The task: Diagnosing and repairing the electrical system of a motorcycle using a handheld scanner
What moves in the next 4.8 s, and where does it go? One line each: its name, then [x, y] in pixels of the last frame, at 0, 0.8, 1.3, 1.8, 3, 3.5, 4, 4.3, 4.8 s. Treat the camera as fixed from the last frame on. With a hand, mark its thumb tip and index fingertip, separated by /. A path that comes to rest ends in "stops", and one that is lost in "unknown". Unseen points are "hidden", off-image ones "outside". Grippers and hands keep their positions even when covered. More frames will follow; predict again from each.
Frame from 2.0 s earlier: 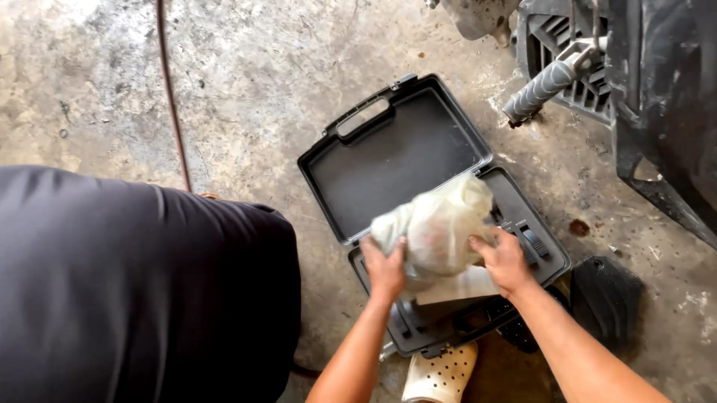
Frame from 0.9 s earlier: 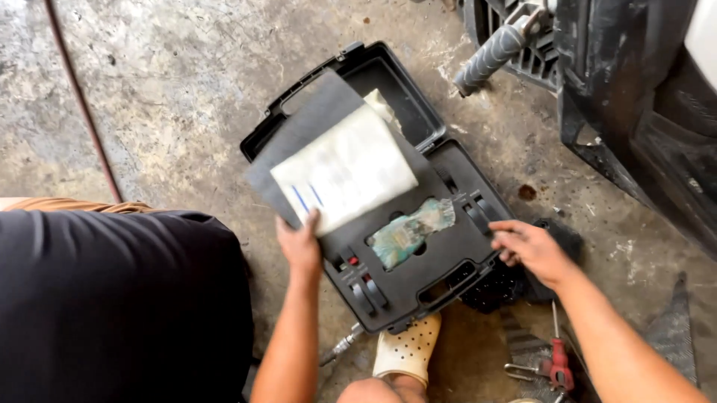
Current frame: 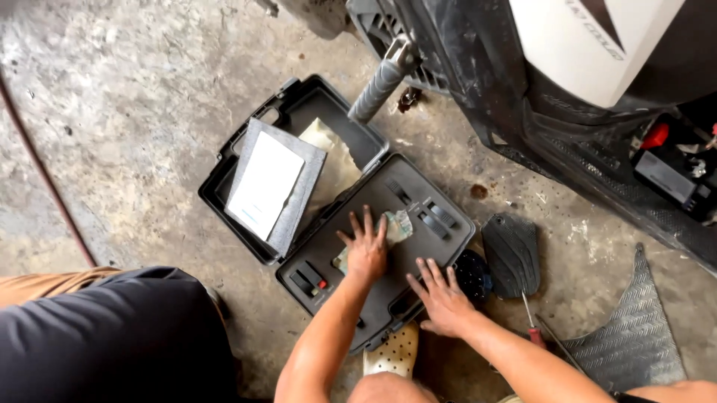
cream plastic bag: [330, 159] [330, 159] [330, 159] [330, 159] [306, 177] [314, 188] [332, 188] stops
dark grey foam sheet: [277, 186] [277, 186] [277, 186] [273, 178] [376, 278] stops
white paper manual: [266, 185] [266, 185] [266, 185] [263, 181] [359, 253] stops
teal handheld scanner: [375, 241] [377, 223] [408, 252] [453, 263] [415, 242] stops
small clear plastic bag: hidden hidden hidden hidden hidden hidden [365, 267] [360, 284] [376, 292]
red and black clip leads: hidden hidden hidden hidden hidden hidden [358, 265] [354, 286] [375, 289]
left hand: [383, 245]/[384, 216] [369, 245]/[369, 219] [395, 255]/[396, 247] [317, 208]/[284, 168] [323, 181]/[311, 204] [322, 230]/[319, 223] [293, 298]/[333, 248] [321, 290]/[347, 276] [347, 291]/[353, 266]
right hand: [422, 326]/[408, 274] [435, 327]/[411, 277] [486, 230]/[466, 224] [476, 246]/[479, 241] [472, 246]/[475, 235] [333, 203]/[345, 199] [412, 290]/[409, 291] [415, 292]/[395, 298] [388, 299]/[379, 250]

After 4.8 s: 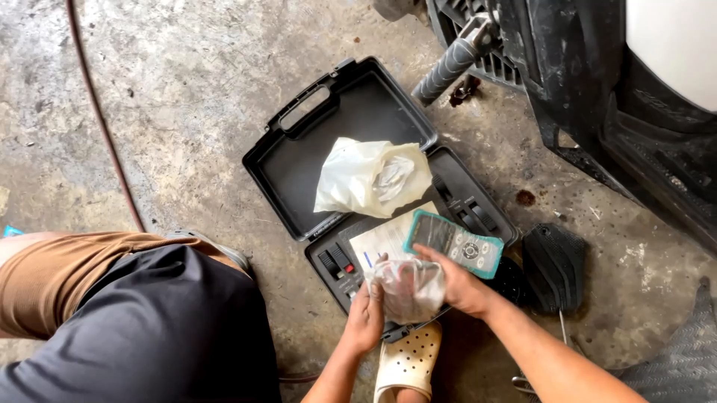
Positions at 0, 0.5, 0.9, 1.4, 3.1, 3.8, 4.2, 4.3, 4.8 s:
small clear plastic bag: [406, 290] [369, 284] [297, 250] [299, 222] hidden hidden hidden hidden hidden
red and black clip leads: [406, 287] [410, 287] [398, 266] [399, 258] stops
dark scanner data cable: hidden hidden hidden hidden [700, 391] [450, 348] [384, 345] [390, 348] [443, 361]
left hand: [377, 284]/[385, 260] [321, 253]/[322, 250] [263, 256]/[268, 267] [355, 211]/[357, 206] [402, 216]/[397, 213] [365, 284]/[362, 269] [345, 310]/[335, 289] [363, 332]/[360, 310] [461, 282]/[495, 227]
right hand: [418, 299]/[413, 248] [415, 289]/[415, 283] [417, 279]/[431, 276] [371, 195]/[369, 195] outside [476, 368]/[459, 353] [448, 372]/[412, 339] [435, 362]/[414, 318] [515, 347]/[499, 340]

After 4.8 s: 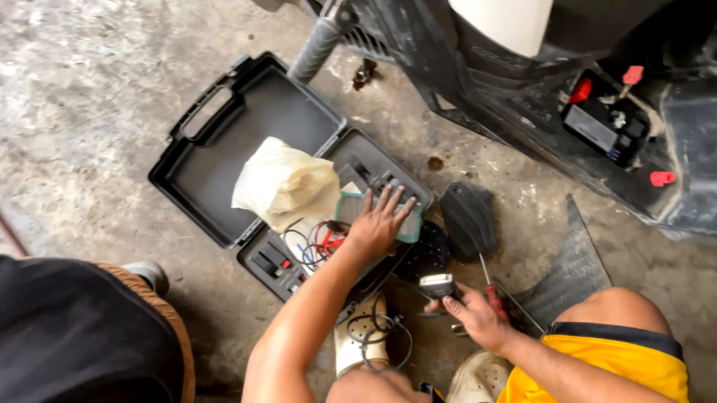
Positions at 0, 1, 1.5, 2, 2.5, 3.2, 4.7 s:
teal handheld scanner: [379, 216] [364, 304] [341, 324] [347, 327] [348, 325] [390, 229] [377, 239]
dark scanner data cable: [387, 330] [417, 301] [415, 301] [419, 307] [426, 327] [393, 325] [390, 339]
left hand: [394, 255]/[412, 198] [392, 329]/[382, 272] [372, 349]/[375, 288] [379, 354]/[382, 288] [384, 346]/[395, 299] [376, 322]/[382, 311] [390, 343]/[376, 331]
right hand: [443, 300]/[431, 298] [441, 327]/[433, 312] [419, 333]/[413, 307] [418, 333]/[414, 316] [426, 342]/[425, 329] [408, 243]/[367, 243] [395, 258]/[355, 255]

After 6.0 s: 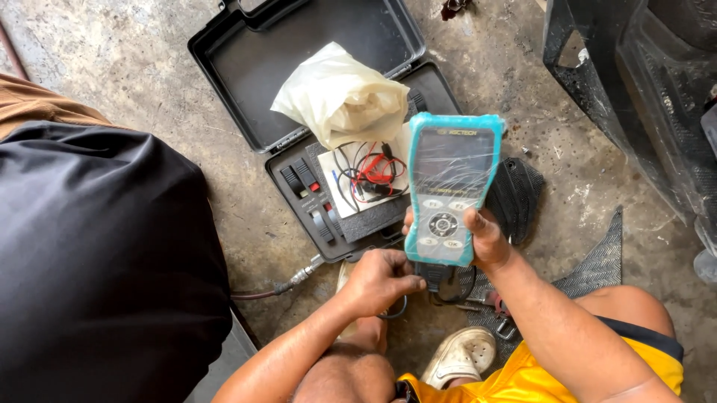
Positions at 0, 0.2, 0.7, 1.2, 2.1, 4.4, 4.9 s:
teal handheld scanner: [451, 188] [397, 213] [324, 205] [326, 201] [326, 200] [498, 209] [498, 214]
dark scanner data cable: [431, 291] [392, 301] [399, 263] [399, 263] [399, 262] hidden hidden
left hand: [423, 286]/[411, 284] [422, 286]/[420, 242] [369, 224]/[359, 208] stops
right hand: [469, 216]/[414, 206] [409, 244]/[375, 208] [424, 227]/[422, 233] [427, 225]/[420, 230] [426, 224]/[422, 234] [532, 190]/[460, 162] [522, 201]/[461, 174]

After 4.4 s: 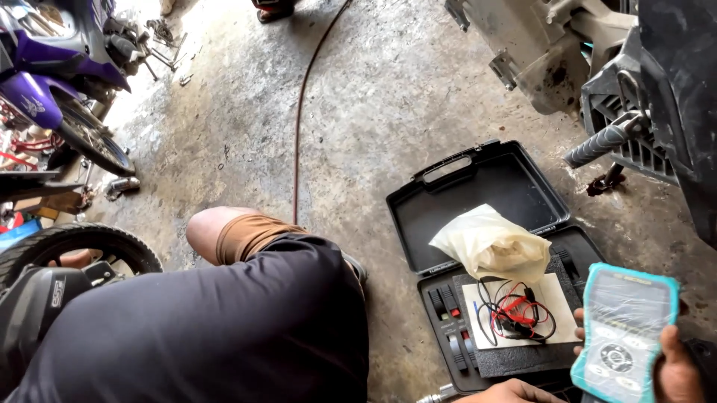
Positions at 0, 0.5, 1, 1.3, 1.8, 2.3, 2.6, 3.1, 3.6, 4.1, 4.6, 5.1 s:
teal handheld scanner: [623, 334] [630, 346] [525, 350] [455, 320] [457, 320] [569, 373] [594, 316] [597, 289] [577, 281] stops
dark scanner data cable: hidden hidden hidden outside outside outside outside outside outside outside [590, 388] outside
black adapter with red plug: hidden hidden hidden hidden hidden [464, 344] [464, 344] [464, 344] [464, 344] [464, 344] [456, 347] [448, 349]
right hand: [669, 332]/[595, 303] [668, 348]/[601, 317] [552, 354]/[519, 330] [539, 352]/[527, 337] [547, 352]/[546, 352] [588, 398]/[566, 402] [595, 315]/[606, 329] [625, 338]/[636, 322] [580, 353]/[574, 345] [580, 378]/[573, 373] [492, 398]/[483, 368] [508, 392]/[507, 371]

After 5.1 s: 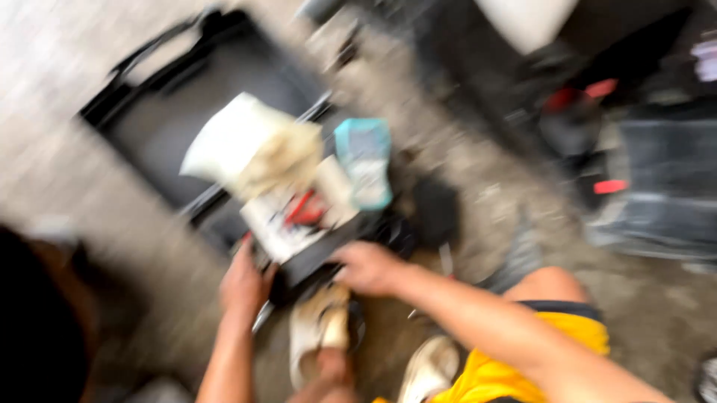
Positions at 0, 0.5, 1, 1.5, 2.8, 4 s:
dark scanner data cable: [366, 269] [351, 294] [380, 299] [365, 281] [354, 268] [360, 287]
black adapter with red plug: [266, 275] [258, 284] [308, 297] [295, 284] [318, 288] [353, 246]
left hand: [278, 262]/[252, 239] [256, 290]/[245, 273] [304, 301]/[302, 282] [299, 285]/[293, 267] [325, 298]/[306, 263] [354, 292]/[351, 293]
right hand: [331, 279]/[325, 262] [365, 314]/[368, 316] [396, 297]/[395, 291] [386, 297]/[370, 286] [349, 306]/[345, 294] [344, 231]/[333, 236]

